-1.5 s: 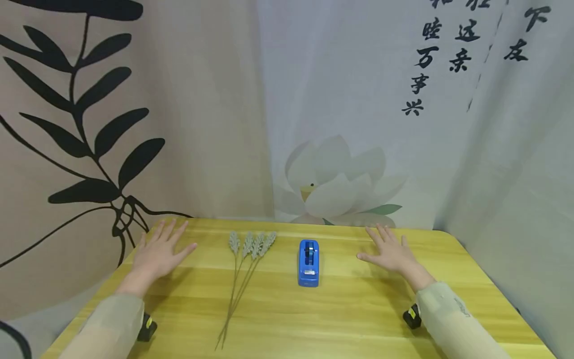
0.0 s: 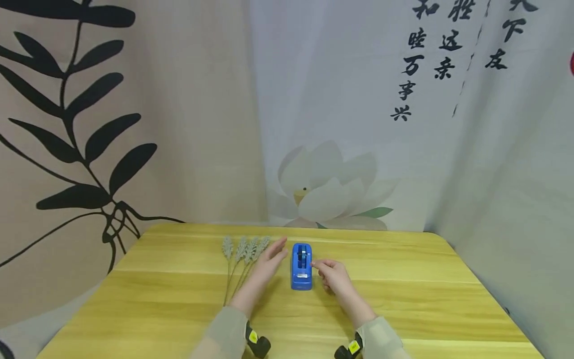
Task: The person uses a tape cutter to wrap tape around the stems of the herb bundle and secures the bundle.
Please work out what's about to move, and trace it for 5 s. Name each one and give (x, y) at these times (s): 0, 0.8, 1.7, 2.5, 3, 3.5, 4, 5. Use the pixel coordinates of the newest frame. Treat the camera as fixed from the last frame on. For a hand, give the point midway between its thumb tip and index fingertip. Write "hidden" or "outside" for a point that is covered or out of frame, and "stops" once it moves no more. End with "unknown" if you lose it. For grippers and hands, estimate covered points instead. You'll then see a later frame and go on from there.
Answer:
clear tape strip: hidden hidden hidden hidden (303, 270) (302, 271) (303, 277) (303, 286)
left hand: (281, 243) (290, 256) stops
right hand: (307, 263) (298, 271) (297, 270) (297, 269) (297, 270) (297, 274) (296, 281) (298, 297)

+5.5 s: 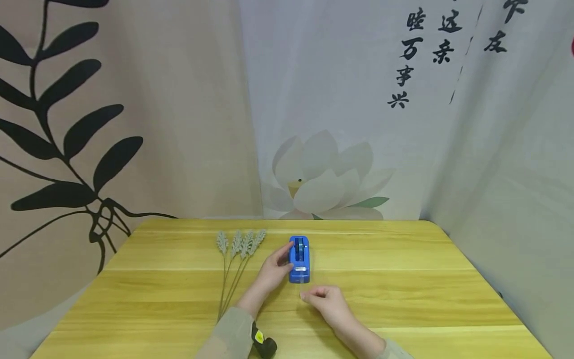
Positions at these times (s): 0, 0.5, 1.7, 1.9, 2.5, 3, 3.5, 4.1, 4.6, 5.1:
clear tape strip: (302, 284) (303, 288) (302, 294) stops
left hand: (288, 253) (288, 253) (288, 252) (288, 253) (265, 238) (222, 258) (226, 272) (229, 272) (231, 278) (227, 272)
right hand: (296, 297) (298, 304) (296, 317) stops

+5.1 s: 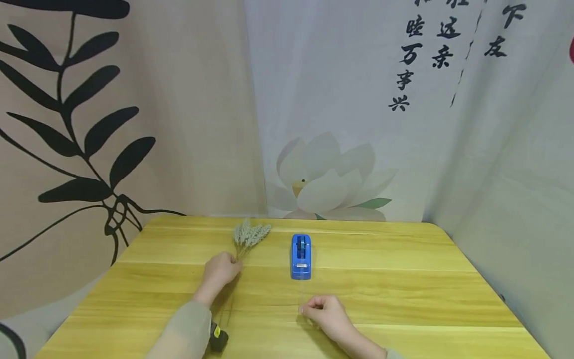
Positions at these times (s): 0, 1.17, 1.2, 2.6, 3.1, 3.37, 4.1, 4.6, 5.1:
pale green herb bundle: (241, 254) (237, 230) (237, 230) (292, 329) (317, 310) (322, 293) (343, 293) (339, 294) (338, 291)
clear tape strip: (301, 290) (301, 288) (301, 288) (304, 274) (304, 272) (304, 271) (303, 287) stops
left hand: (231, 266) (214, 250) (214, 250) (241, 316) (271, 304) (282, 293) (293, 296) stops
right hand: (296, 312) (296, 306) (296, 305) (304, 283) (303, 280) (301, 278) (299, 296) stops

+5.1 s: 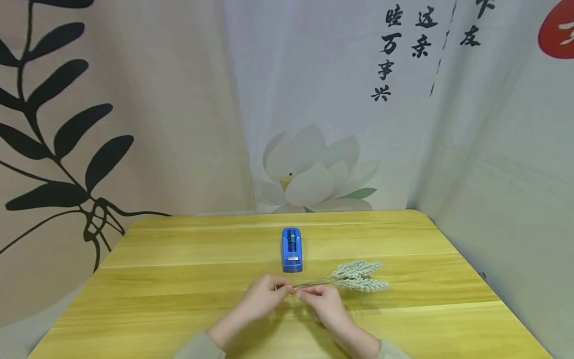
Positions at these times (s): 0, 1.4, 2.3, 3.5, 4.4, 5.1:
pale green herb bundle: (330, 281) (327, 282) (327, 282) (328, 290) (321, 289) (322, 285)
right hand: (290, 292) (290, 290) (288, 290) (303, 287) stops

